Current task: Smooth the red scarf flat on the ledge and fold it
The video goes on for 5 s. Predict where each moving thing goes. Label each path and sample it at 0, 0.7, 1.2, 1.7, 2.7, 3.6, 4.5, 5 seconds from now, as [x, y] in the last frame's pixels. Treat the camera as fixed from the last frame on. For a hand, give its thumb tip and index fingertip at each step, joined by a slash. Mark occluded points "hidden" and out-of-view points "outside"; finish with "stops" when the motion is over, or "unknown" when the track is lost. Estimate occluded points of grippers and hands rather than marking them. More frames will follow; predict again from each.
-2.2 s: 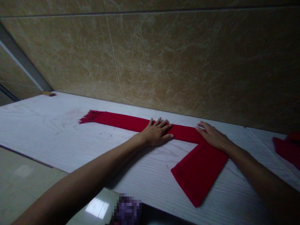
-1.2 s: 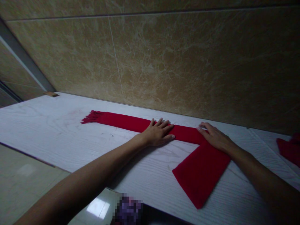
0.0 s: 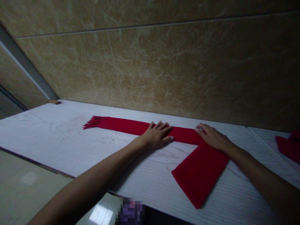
red fringed scarf: [186, 136] [186, 136] [187, 136] [190, 135] [207, 170] [188, 163] [191, 168] [191, 170]
left hand: [174, 139]/[173, 127] [135, 131]/[136, 122] [94, 121]/[88, 131] [118, 110]/[117, 113] [171, 127]/[168, 127] [171, 123]/[160, 129] [171, 131]/[159, 131] [171, 131]/[159, 132]
right hand: [196, 129]/[195, 129] [196, 129]/[196, 125] [196, 129]/[196, 123] [195, 130]/[196, 123] [203, 125]/[200, 122] [208, 174]/[197, 168] [224, 195]/[216, 196] [221, 201]/[216, 204]

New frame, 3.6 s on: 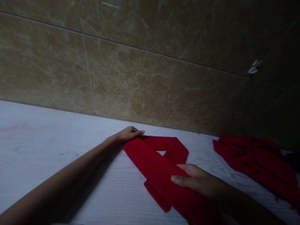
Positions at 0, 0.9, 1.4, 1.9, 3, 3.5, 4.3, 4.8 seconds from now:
red fringed scarf: [158, 169] [161, 174] [161, 175] [161, 174] [154, 164] [155, 166] [157, 164] [156, 162]
left hand: [145, 133]/[134, 139] [145, 140]/[134, 141] [145, 141]/[134, 142] [145, 141]/[136, 142] [141, 129]/[140, 129] [150, 144]/[152, 138] [132, 127]/[127, 133] [138, 128]/[133, 131]
right hand: [171, 176]/[165, 172] [181, 191]/[178, 194] [180, 197]/[178, 201] unknown

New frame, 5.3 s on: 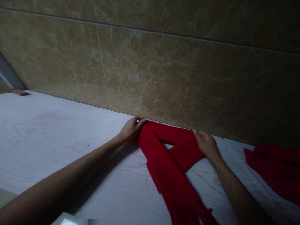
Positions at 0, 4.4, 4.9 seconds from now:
left hand: [146, 119]/[143, 123] [155, 136]/[155, 130] [155, 136]/[155, 129]

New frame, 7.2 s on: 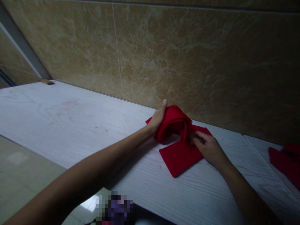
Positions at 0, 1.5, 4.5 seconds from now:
red fringed scarf: [178, 139] [186, 141] [195, 151]
left hand: [169, 101]/[175, 115] [190, 135]/[180, 138] [191, 163]/[181, 156]
right hand: [190, 137]/[188, 139] [201, 161]/[197, 159] unknown

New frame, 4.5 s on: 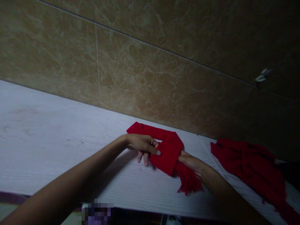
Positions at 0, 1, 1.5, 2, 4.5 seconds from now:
red fringed scarf: [166, 151] [164, 157] [161, 159] [161, 159] [167, 150]
left hand: [163, 160]/[157, 157] [155, 153]/[148, 151] [155, 157]/[148, 154] [140, 122]/[132, 127] [170, 159]/[171, 157]

